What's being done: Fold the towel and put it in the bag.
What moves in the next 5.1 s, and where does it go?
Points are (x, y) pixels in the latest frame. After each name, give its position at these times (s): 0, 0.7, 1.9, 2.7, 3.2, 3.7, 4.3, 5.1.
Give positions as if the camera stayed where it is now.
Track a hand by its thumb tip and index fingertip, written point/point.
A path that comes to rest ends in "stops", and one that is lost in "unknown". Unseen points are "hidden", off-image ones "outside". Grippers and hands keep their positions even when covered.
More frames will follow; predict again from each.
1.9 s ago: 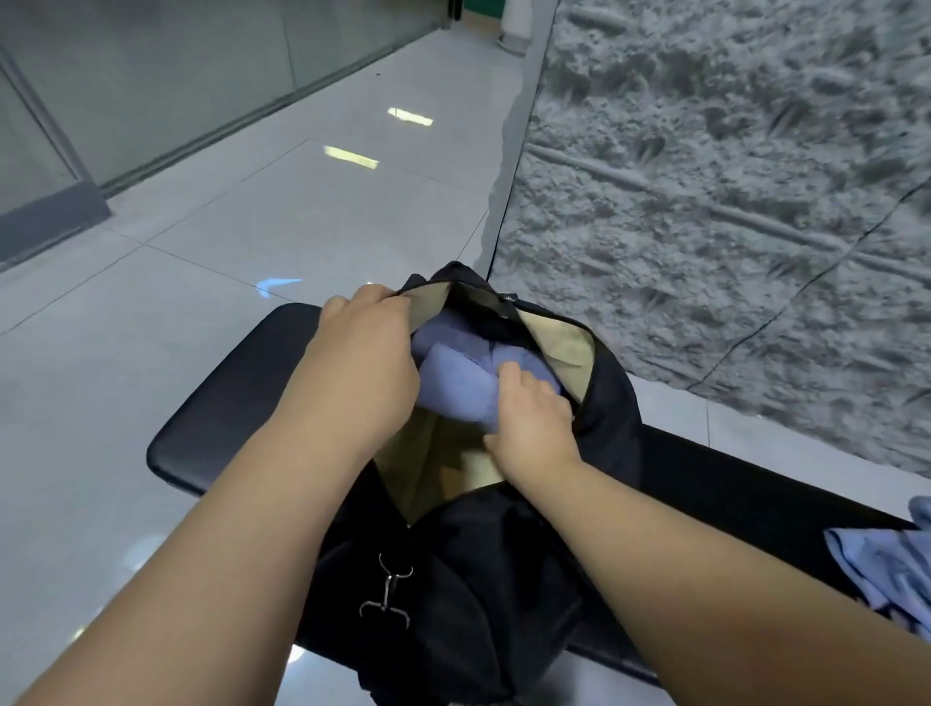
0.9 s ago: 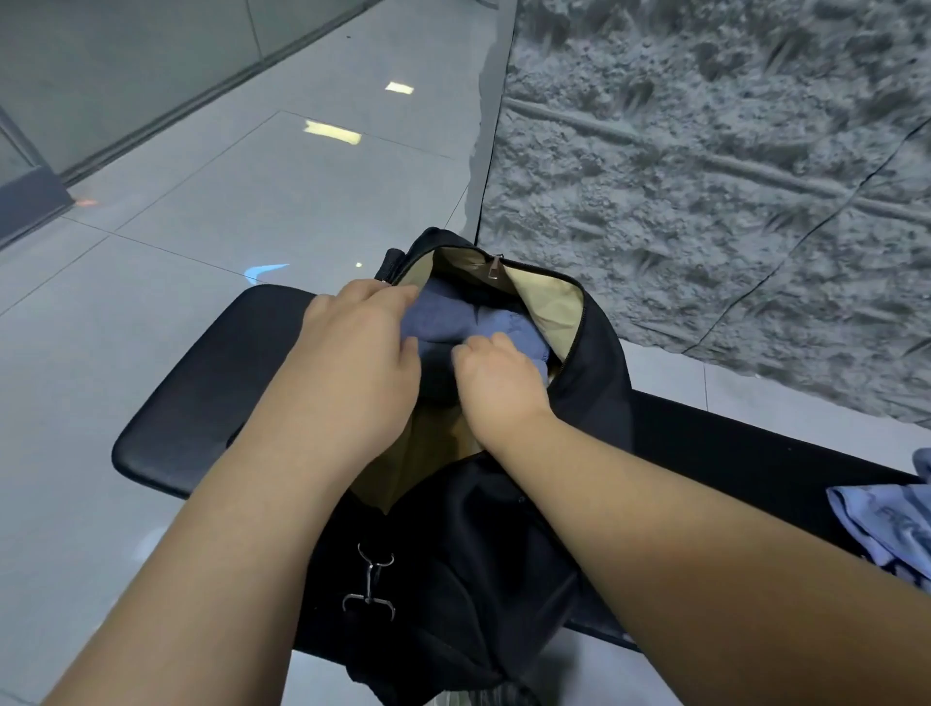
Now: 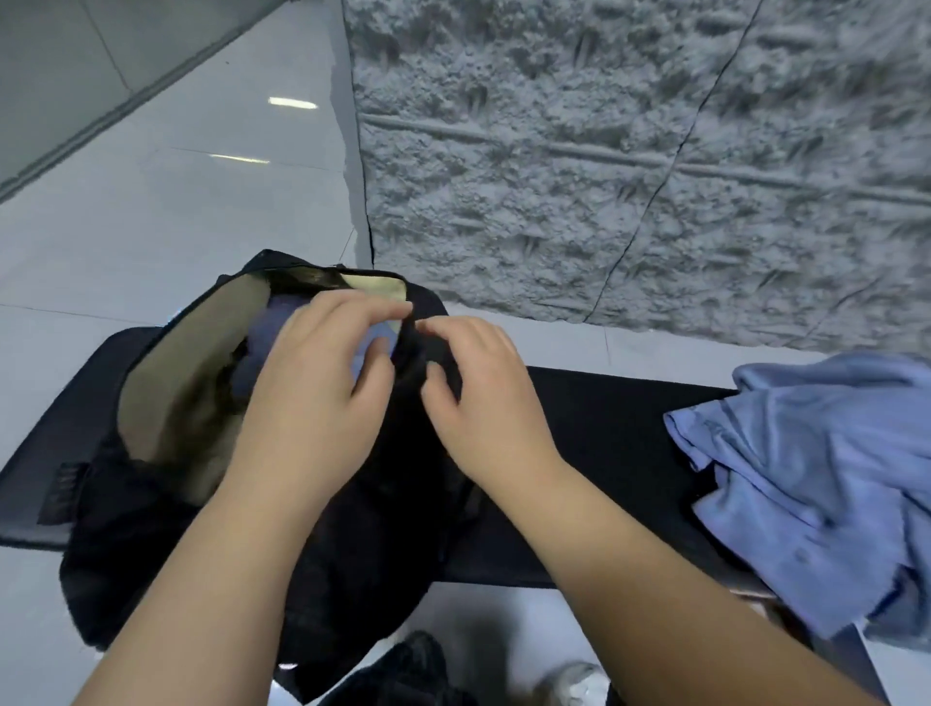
blue Yoga Fitness towel: (815, 473) outside hidden hidden hidden hidden hidden hidden
left hand: (379, 340)/(412, 307) (738, 474)/(751, 434) unknown
right hand: (432, 367)/(416, 322) (825, 487)/(809, 467) unknown

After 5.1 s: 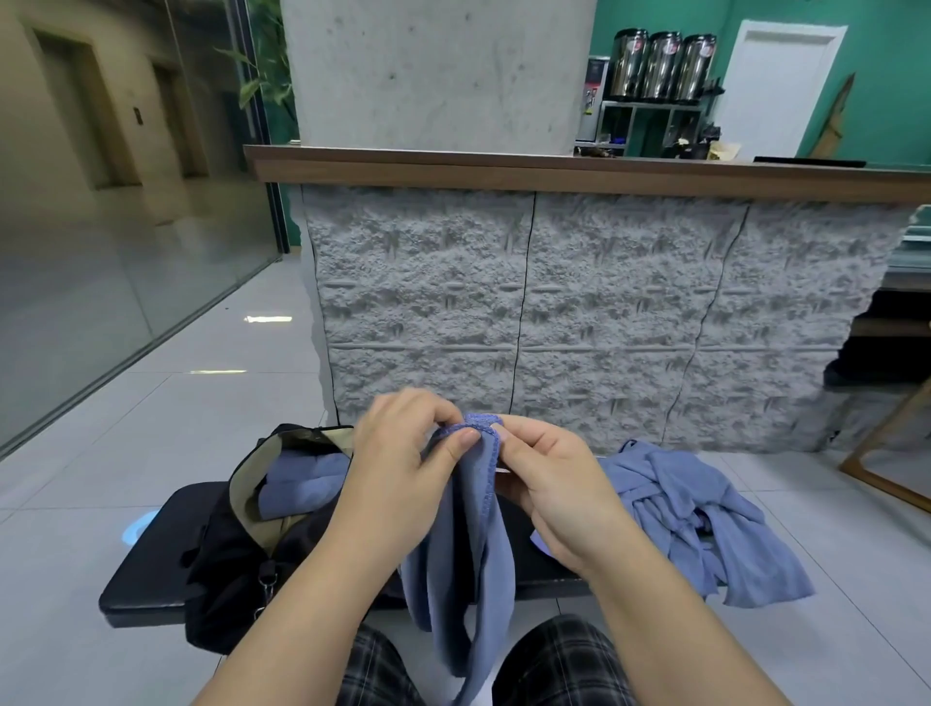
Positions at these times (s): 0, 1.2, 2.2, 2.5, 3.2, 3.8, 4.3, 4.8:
blue Yoga Fitness towel: (463, 546) (465, 565) (531, 487) (515, 496) (489, 474) (492, 491) (481, 477) (512, 518)
left hand: (477, 427)/(466, 435) (488, 416)/(476, 428) (421, 485)/(392, 492) (354, 405)/(340, 421) (338, 336)/(336, 350) (326, 378)/(278, 377) (315, 360)/(308, 363) (390, 394)/(406, 362)
right hand: (483, 427)/(453, 425) (478, 440)/(489, 435) (645, 293)/(639, 302) (643, 357)/(641, 369) (658, 349)/(650, 363) (674, 344)/(662, 356) (671, 350)/(667, 368) (651, 365)/(679, 369)

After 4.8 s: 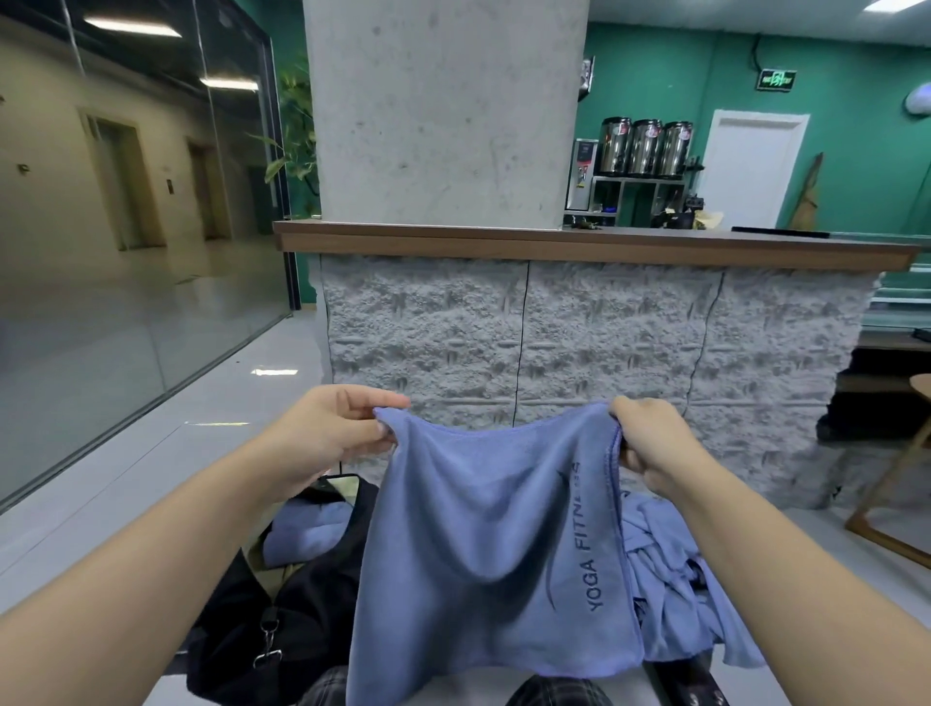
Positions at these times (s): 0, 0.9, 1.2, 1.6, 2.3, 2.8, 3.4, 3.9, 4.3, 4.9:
blue Yoga Fitness towel: (498, 546) (474, 549) (478, 551) (480, 564) (514, 521) (475, 531) (457, 533) (462, 561) (453, 571) (457, 547)
left hand: (396, 436)/(409, 409) (473, 404)/(474, 403) (479, 405)/(483, 402) (480, 418)/(464, 417) (455, 444)/(438, 459) (433, 423)/(434, 418) (429, 434)/(391, 433) (409, 503)/(388, 493) (416, 512)/(417, 496) (423, 480)/(422, 475)
right hand: (617, 413)/(637, 416) (479, 396)/(466, 404) (483, 404)/(471, 407) (468, 433)/(475, 427) (550, 389)/(546, 398) (545, 410)/(541, 418) (535, 419)/(529, 425) (524, 464)/(521, 469) (516, 498)/(514, 501) (501, 481)/(498, 480)

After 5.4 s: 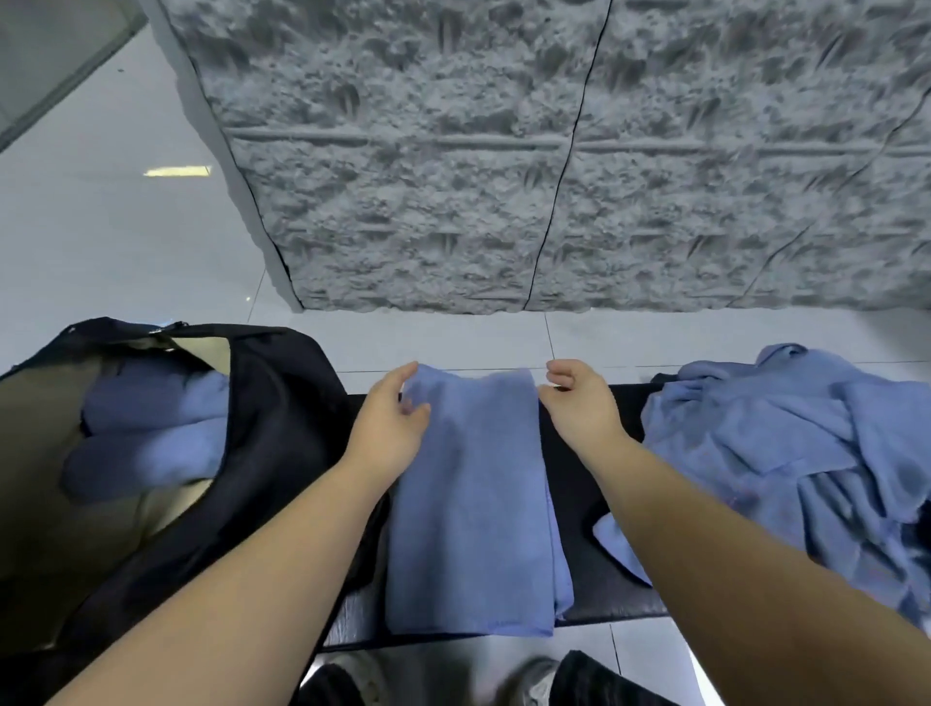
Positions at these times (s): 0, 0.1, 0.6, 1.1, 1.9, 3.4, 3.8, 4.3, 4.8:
blue Yoga Fitness towel: (474, 502) (472, 505) (472, 505) (474, 501) (476, 501) (470, 506) (465, 490) (467, 484) (467, 494)
left hand: (427, 404)/(416, 363) (423, 460)/(425, 420) (442, 654)/(423, 535) (402, 603)/(431, 526) (419, 581)/(440, 536) (413, 638)/(450, 606) (429, 568)/(434, 564) (427, 569)/(437, 555) (406, 574)/(416, 572)
right hand: (539, 386)/(541, 368) (540, 432)/(536, 420) (542, 578)/(568, 596) (554, 570)/(557, 568) (548, 500)/(558, 513) (508, 617)/(503, 565) (518, 618)/(495, 590) (533, 553)/(515, 545) (538, 546)/(535, 552)

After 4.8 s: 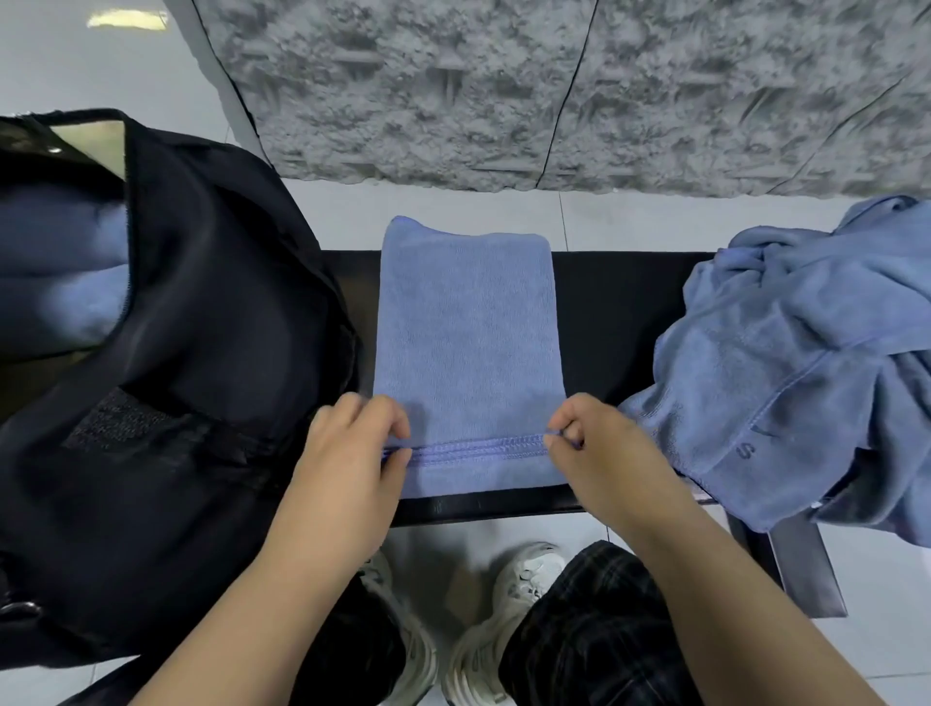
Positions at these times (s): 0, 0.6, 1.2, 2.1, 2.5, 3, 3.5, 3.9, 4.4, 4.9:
blue Yoga Fitness towel: (470, 364) (468, 361) (476, 363) (474, 363) (475, 375) (480, 377) (478, 372) (480, 379) (487, 405) (489, 390)
left hand: (395, 450)/(407, 447) (424, 487)/(451, 458) (432, 426)/(418, 422) (439, 472)/(451, 434) (444, 433)/(449, 411) (442, 433)/(464, 432) (425, 471)/(464, 413) (451, 445)/(468, 401) (463, 433)/(465, 422) (442, 461)/(468, 401)
right hand: (553, 425)/(549, 431) (492, 452)/(472, 438) (524, 432)/(528, 439) (518, 456)/(502, 405) (525, 460)/(533, 480) (537, 419)/(529, 425) (521, 418)/(504, 400) (528, 446)/(495, 401) (529, 440)/(527, 444) (542, 395)/(545, 383)

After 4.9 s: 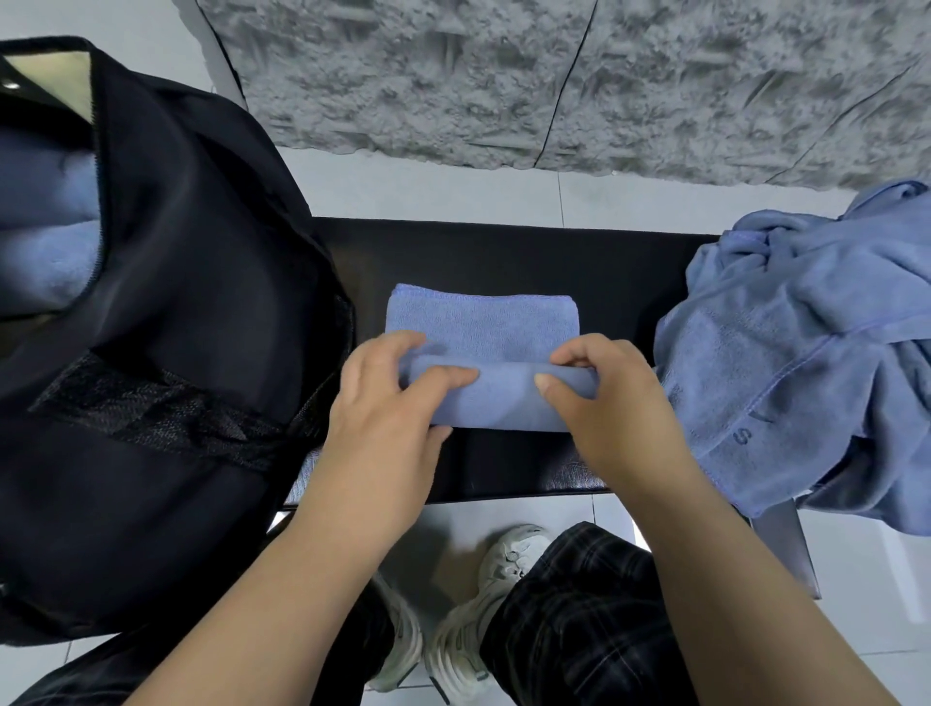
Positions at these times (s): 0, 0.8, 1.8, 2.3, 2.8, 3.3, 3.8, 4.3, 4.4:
blue Yoga Fitness towel: (487, 368) (485, 404) (487, 376) (477, 349) (482, 320) (432, 322) (320, 345) outside outside
left hand: (436, 440)/(465, 379) (455, 408)/(470, 377) (442, 403)/(447, 343) (416, 369)/(428, 303) (422, 351)/(368, 305) (446, 329)/(474, 318) (287, 345)/(348, 291) outside/(20, 300) outside
right hand: (542, 374)/(546, 362) (551, 408)/(557, 401) (505, 405)/(505, 384) (499, 350)/(484, 314) (494, 363)/(477, 309) (415, 343)/(442, 320) (261, 410)/(240, 321) outside outside

